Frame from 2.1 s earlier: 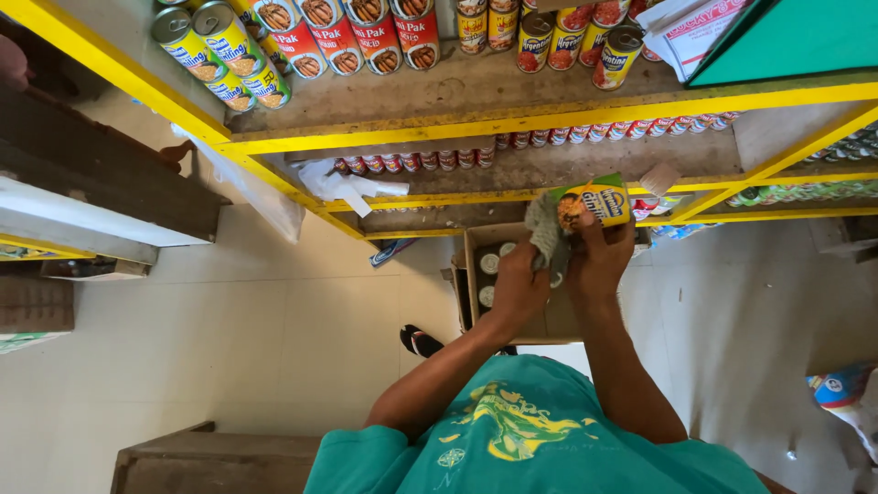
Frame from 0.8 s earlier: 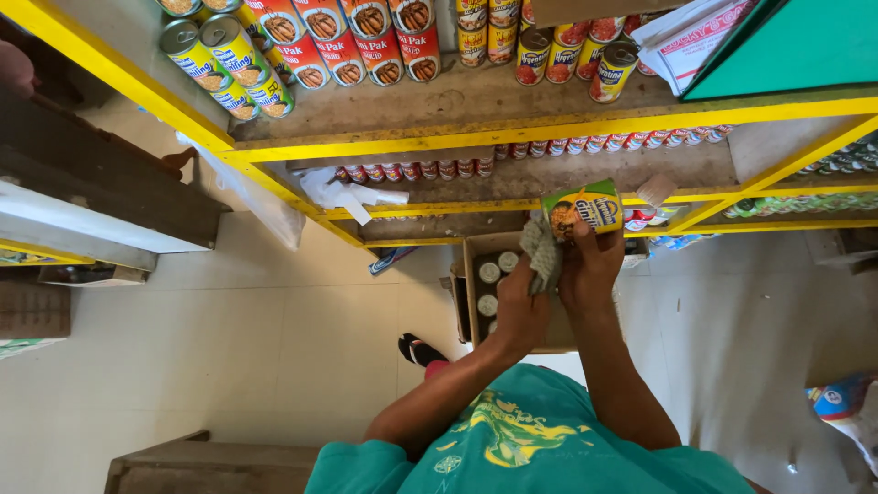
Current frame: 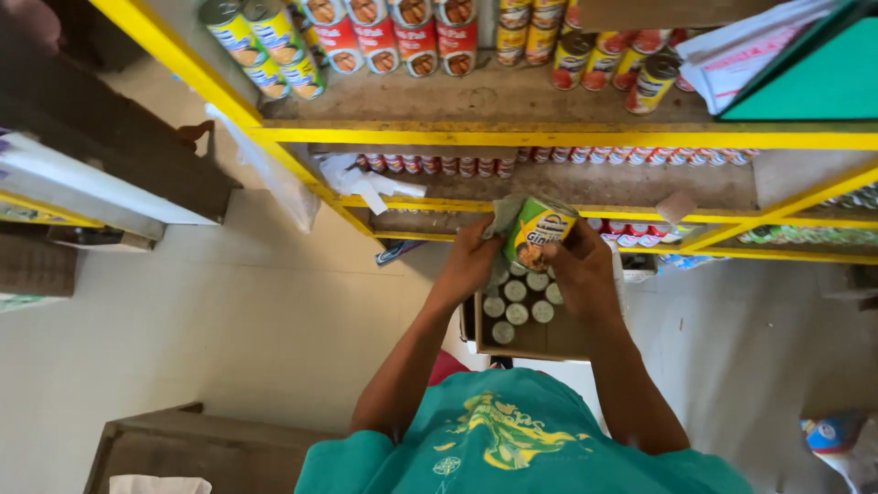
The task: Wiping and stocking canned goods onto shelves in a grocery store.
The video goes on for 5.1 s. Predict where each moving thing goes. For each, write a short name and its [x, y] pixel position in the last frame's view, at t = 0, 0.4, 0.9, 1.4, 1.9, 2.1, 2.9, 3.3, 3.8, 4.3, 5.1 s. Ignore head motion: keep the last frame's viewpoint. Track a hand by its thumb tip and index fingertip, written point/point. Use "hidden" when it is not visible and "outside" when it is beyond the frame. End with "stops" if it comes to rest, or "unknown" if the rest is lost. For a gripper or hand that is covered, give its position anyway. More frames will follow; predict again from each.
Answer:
yellow-green Giniling can: [539, 233] [420, 189] [168, 30] outside outside outside outside outside outside outside outside
grey-green wiping cloth: [503, 224] [423, 191] [292, 152] [273, 75] [291, 66] [297, 68] [314, 78] [362, 175] [377, 253] [281, 73] [280, 55]
left hand: [505, 237]/[510, 214] [420, 235]/[419, 185] [284, 185]/[275, 122] [270, 99]/[224, 34] [286, 88]/[243, 27] [291, 90]/[252, 27] [312, 91]/[270, 42] [356, 171]/[352, 151] [377, 254]/[374, 237] [281, 87]/[220, 43] [286, 73]/[225, 15]
right hand: [534, 251]/[550, 217] [438, 217]/[458, 175] [295, 75]/[294, 14] outside outside outside outside [327, 41]/[322, 12] [463, 259]/[466, 264] [361, 115]/[360, 108] [243, 11]/outside

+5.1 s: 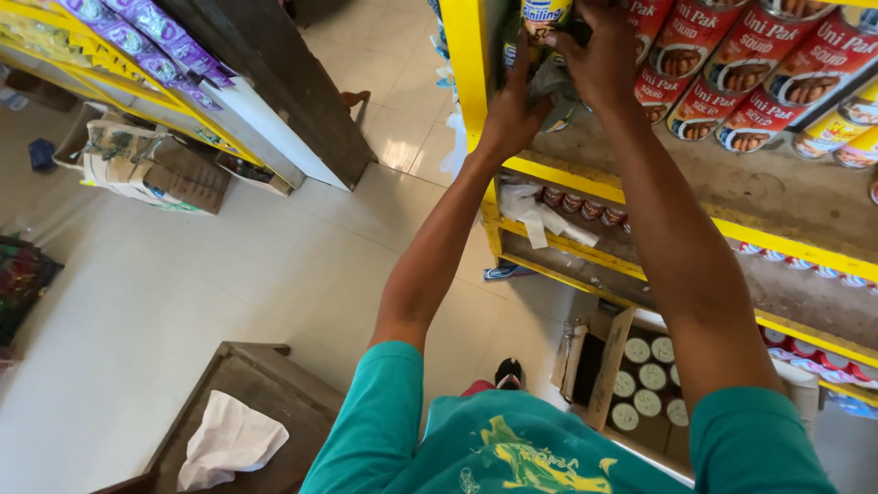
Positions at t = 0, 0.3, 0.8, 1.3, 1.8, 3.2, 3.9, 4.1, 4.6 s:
yellow-green Giniling can: [545, 14] [536, 46] stops
grey-green wiping cloth: [553, 88] [509, 71] [547, 100] [480, 146] [547, 400] [798, 450] outside outside [824, 471]
blue Uni Pak squid can: [678, 412] [678, 412] [669, 373] [663, 346] [659, 325] [838, 485] [854, 482] outside outside
left hand: [545, 105]/[521, 34] [515, 81]/[500, 44] [535, 117]/[551, 72] [489, 167]/[489, 147] [536, 383]/[537, 383] [816, 472]/[774, 422] outside outside outside/[824, 448]
right hand: [550, 39]/[566, 1] [573, 44]/outside [606, 263]/[616, 243] [652, 334]/[661, 322] [656, 323]/[664, 321] outside/[845, 425] outside/[850, 453] outside [862, 491]/[873, 468]

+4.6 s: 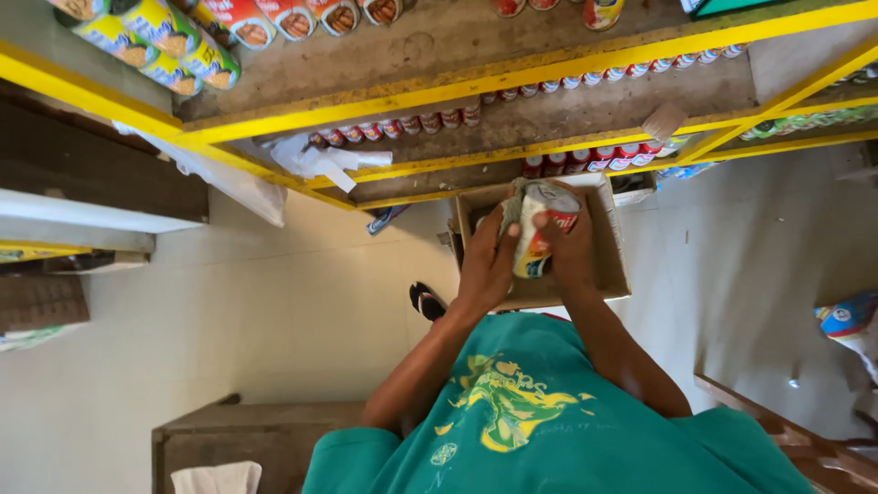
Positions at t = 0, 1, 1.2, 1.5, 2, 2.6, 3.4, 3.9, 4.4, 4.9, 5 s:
grey-green wiping cloth: [512, 213] [529, 239] [513, 223] [504, 251] [511, 214] [510, 242] [503, 248] [473, 220] [484, 241] [486, 250] [484, 260]
blue Uni Pak squid can: [545, 228] [558, 237] [542, 254] [540, 259] [532, 233] [552, 231] [558, 231] [542, 244] [557, 248] [546, 262] [551, 257]
left hand: [520, 226]/[513, 197] [534, 254]/[526, 207] [513, 231]/[523, 205] [509, 238]/[518, 258] [529, 255]/[513, 215] [516, 250]/[516, 225] [478, 241]/[495, 231] [480, 216]/[475, 197] [480, 230]/[486, 239] [495, 264]/[486, 261] [489, 270]/[483, 264]
right hand: [533, 211]/[551, 191] [577, 225]/[544, 185] [566, 248]/[526, 191] [572, 232]/[529, 183] [557, 200]/[536, 216] [602, 190]/[538, 179] [607, 190]/[566, 184] [563, 202]/[547, 220] [541, 264]/[548, 202] [545, 292]/[525, 237] [555, 270]/[547, 228]

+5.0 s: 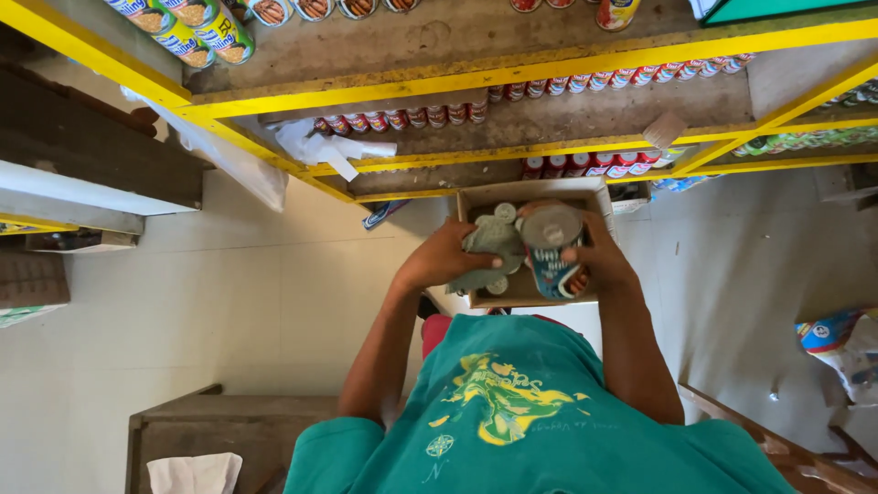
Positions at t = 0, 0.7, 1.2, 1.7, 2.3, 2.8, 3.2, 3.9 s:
grey-green wiping cloth: [488, 251] [484, 236] [489, 227] [489, 252] [490, 228] [479, 242] [478, 237] [480, 230]
blue Uni Pak squid can: [556, 251] [536, 249] [542, 257] [546, 259] [539, 269] [538, 270] [551, 262] [522, 282]
left hand: [494, 261]/[487, 254] [467, 218]/[486, 214] [495, 224]/[482, 200] [487, 232]/[479, 225] [477, 219]/[472, 218] [447, 211]/[453, 213] [437, 209]/[444, 211] [492, 217]/[481, 204]
right hand: [559, 264]/[552, 222] [538, 235]/[535, 219] [529, 270]/[528, 230] [556, 254]/[539, 224] [535, 296]/[517, 238] [550, 273]/[525, 234] [574, 242]/[534, 224] [524, 307]/[496, 253]

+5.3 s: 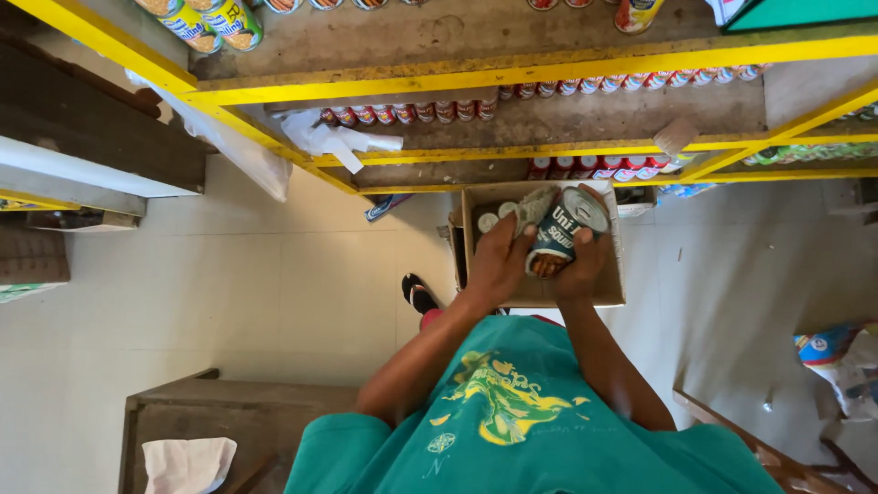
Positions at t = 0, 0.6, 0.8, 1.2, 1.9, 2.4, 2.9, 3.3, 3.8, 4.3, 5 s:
grey-green wiping cloth: [532, 210] [517, 247] [496, 217] [579, 237] [561, 236] [546, 221] [530, 243] [547, 242] [547, 220] [562, 247] [545, 244]
blue Uni Pak squid can: [565, 232] [581, 213] [574, 205] [580, 208] [592, 210] [584, 214] [574, 219] [582, 208] [589, 224] [597, 214] [597, 219]
left hand: [531, 232]/[531, 208] [503, 242]/[505, 230] [507, 232]/[497, 212] [571, 252]/[590, 222] [539, 241]/[564, 207] [527, 227]/[545, 191] [521, 246]/[540, 227] [517, 253]/[544, 228] [520, 209]/[544, 178] [550, 259]/[557, 240] [553, 242]/[554, 228]
right hand: [585, 213]/[588, 191] [631, 193]/[583, 187] [627, 195]/[588, 191] [611, 204]/[569, 202] [627, 205]/[579, 200] [623, 196]/[580, 190] [617, 198]/[576, 199] [633, 197]/[595, 191] [627, 215]/[587, 199] [650, 210]/[619, 194] [650, 213]/[617, 195]

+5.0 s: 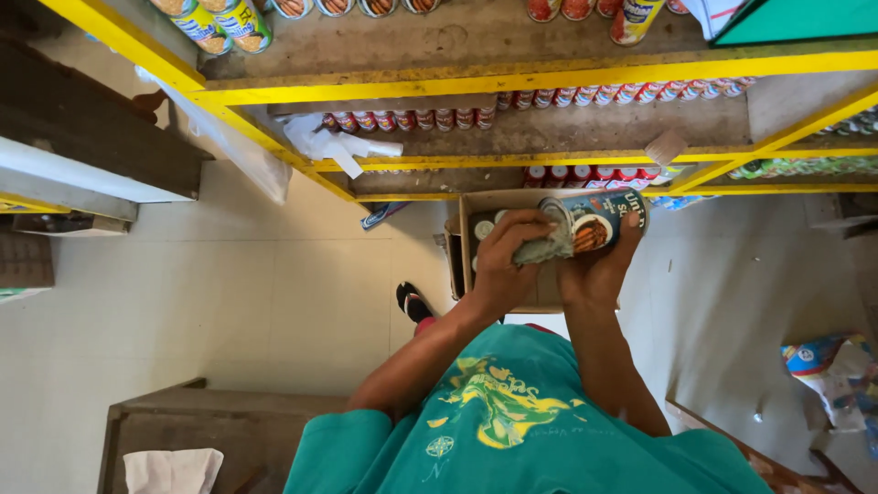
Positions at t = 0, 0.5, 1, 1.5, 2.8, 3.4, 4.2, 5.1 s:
grey-green wiping cloth: [545, 243] [546, 237] [539, 228] [551, 237] [561, 230] [565, 251] [562, 252] [566, 268]
left hand: [552, 242]/[554, 227] [546, 234]/[551, 226] [540, 225]/[544, 213] [551, 237]/[555, 228] [546, 243]/[562, 231] [561, 263]/[561, 251] [537, 255]/[559, 252] [553, 277]/[571, 270]
right hand: [646, 216]/[613, 199] [667, 217]/[630, 194] [646, 215]/[612, 199] [661, 209]/[624, 196] [641, 212]/[596, 203] [641, 207]/[599, 203] [624, 206]/[582, 210] [637, 205]/[583, 202]

